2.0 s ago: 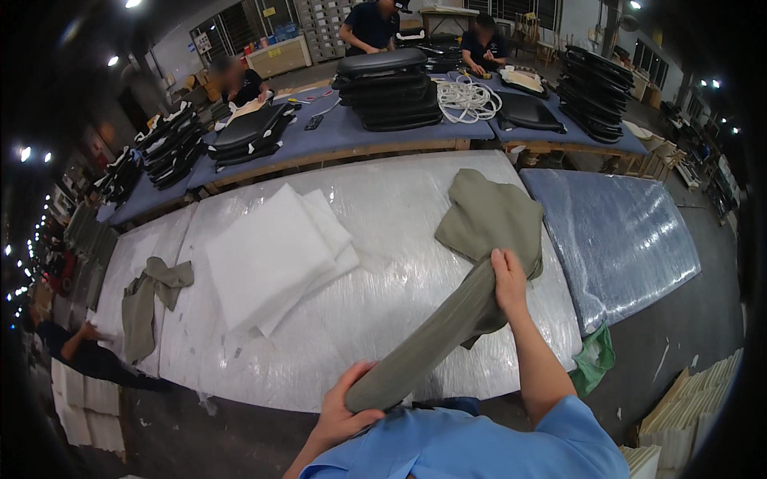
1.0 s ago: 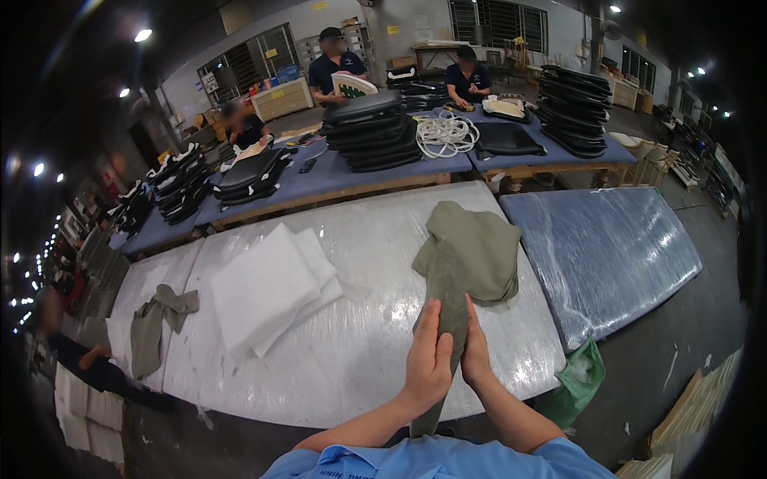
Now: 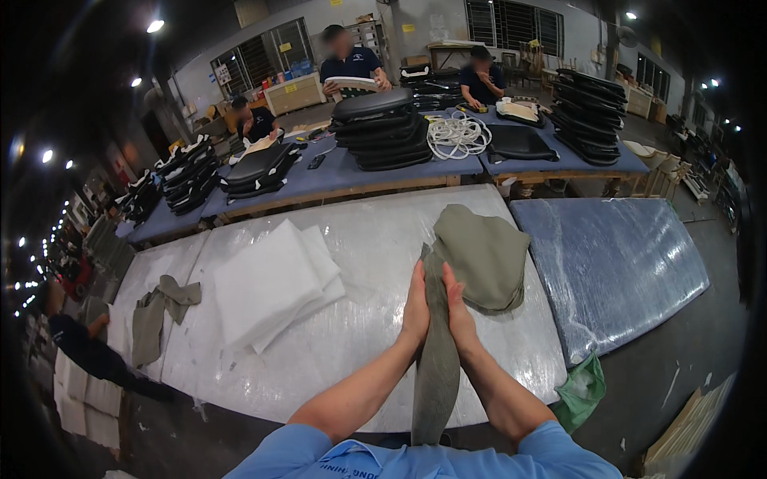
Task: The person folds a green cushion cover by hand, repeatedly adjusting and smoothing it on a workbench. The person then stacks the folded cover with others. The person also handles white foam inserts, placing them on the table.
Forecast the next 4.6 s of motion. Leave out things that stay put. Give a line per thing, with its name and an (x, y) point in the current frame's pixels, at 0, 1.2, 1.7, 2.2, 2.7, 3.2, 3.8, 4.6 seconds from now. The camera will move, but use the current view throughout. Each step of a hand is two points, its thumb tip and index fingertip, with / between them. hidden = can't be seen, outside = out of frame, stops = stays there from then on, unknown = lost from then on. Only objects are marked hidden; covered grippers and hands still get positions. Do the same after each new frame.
green fabric-covered cushion: (437, 338) (441, 339) (438, 323) (442, 316) (451, 319) (448, 318) (435, 315) (429, 317)
left hand: (412, 270)/(420, 260) (421, 293)/(428, 283) (424, 335)/(423, 314) (429, 345)/(428, 326) (443, 351)/(437, 327) (431, 350)/(431, 328) (416, 324)/(420, 308) (410, 272)/(414, 266)
right hand: (462, 283)/(445, 265) (470, 289)/(448, 275) (465, 335)/(455, 309) (477, 353)/(467, 325) (484, 361)/(477, 331) (483, 354)/(472, 326) (457, 320)/(451, 305) (437, 268)/(441, 256)

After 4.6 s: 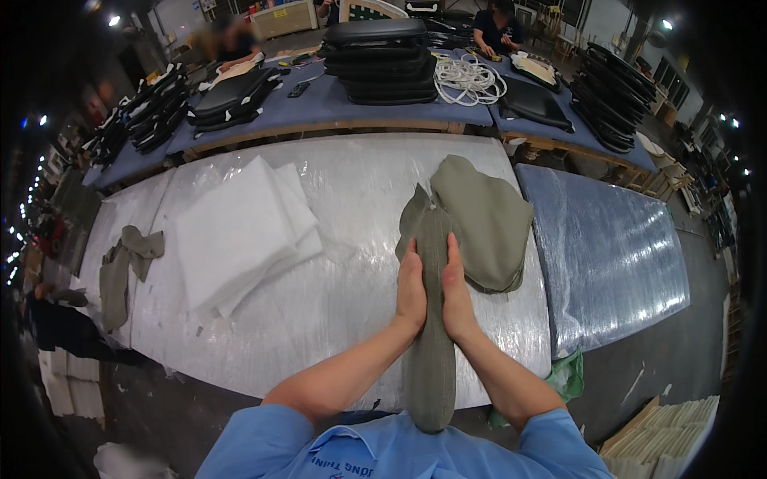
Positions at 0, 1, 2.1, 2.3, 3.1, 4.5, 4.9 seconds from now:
green fabric-covered cushion: (430, 314) (414, 303) (429, 296) (431, 295) (424, 306) (430, 267) (409, 269)
left hand: (413, 253)/(414, 239) (408, 201)/(409, 196) (408, 194)/(408, 201) (419, 187)/(416, 194) (442, 216)/(435, 216) (399, 212)/(415, 215) (431, 267)/(374, 217)
right hand: (455, 262)/(453, 235) (398, 338)/(433, 274) (441, 192)/(429, 209) (441, 202)/(429, 216) (422, 185)/(424, 191) (412, 315)/(458, 270) (382, 306)/(431, 255)

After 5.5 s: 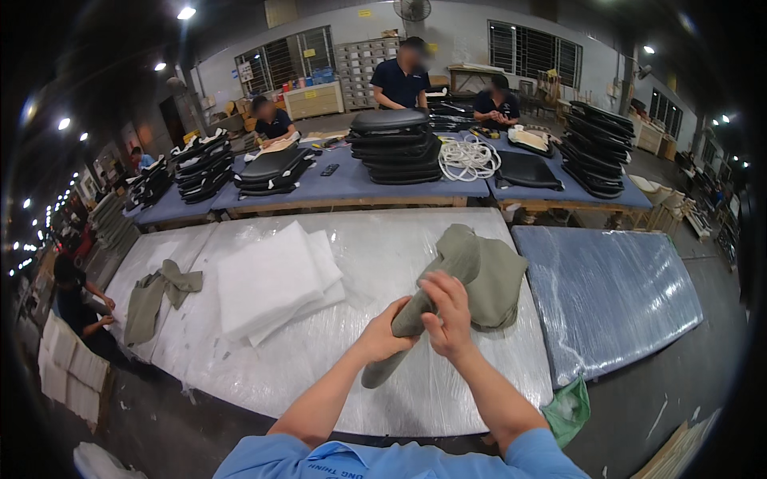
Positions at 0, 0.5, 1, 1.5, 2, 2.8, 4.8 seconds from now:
green fabric-covered cushion: (417, 309) (435, 325) (416, 372) (403, 377) (417, 376) (354, 388) hidden
left hand: (419, 338)/(412, 298) (422, 342)/(410, 314) (375, 359)/(368, 360) (302, 360)/(332, 360) (338, 371)/(354, 366) outside unknown
right hand: (420, 311)/(425, 282) (496, 287)/(485, 293) (505, 332)/(484, 342) (503, 335)/(487, 339) (500, 328)/(481, 334) (394, 342)/(369, 313) unknown

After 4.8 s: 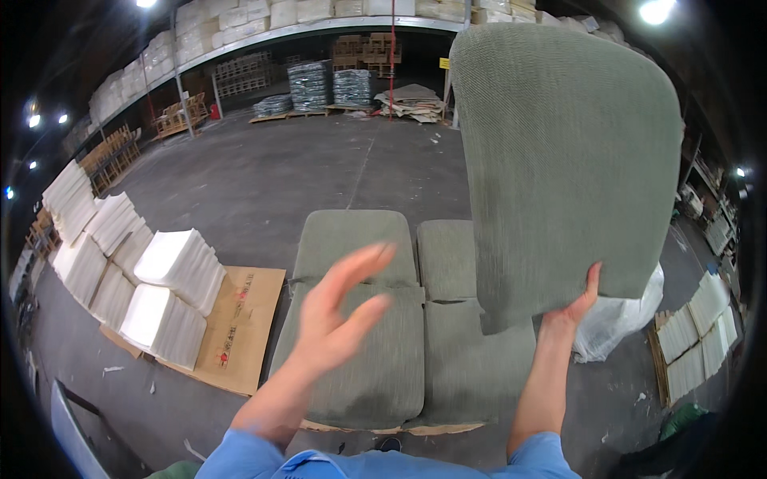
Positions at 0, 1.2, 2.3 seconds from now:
green fabric-covered cushion: (561, 174) (463, 334) hidden
left hand: (384, 300)/(376, 246) (282, 475)/(278, 472) (131, 436)/(132, 431)
right hand: (598, 262)/(580, 243) (481, 280)/(487, 283) (165, 363)/(167, 365)

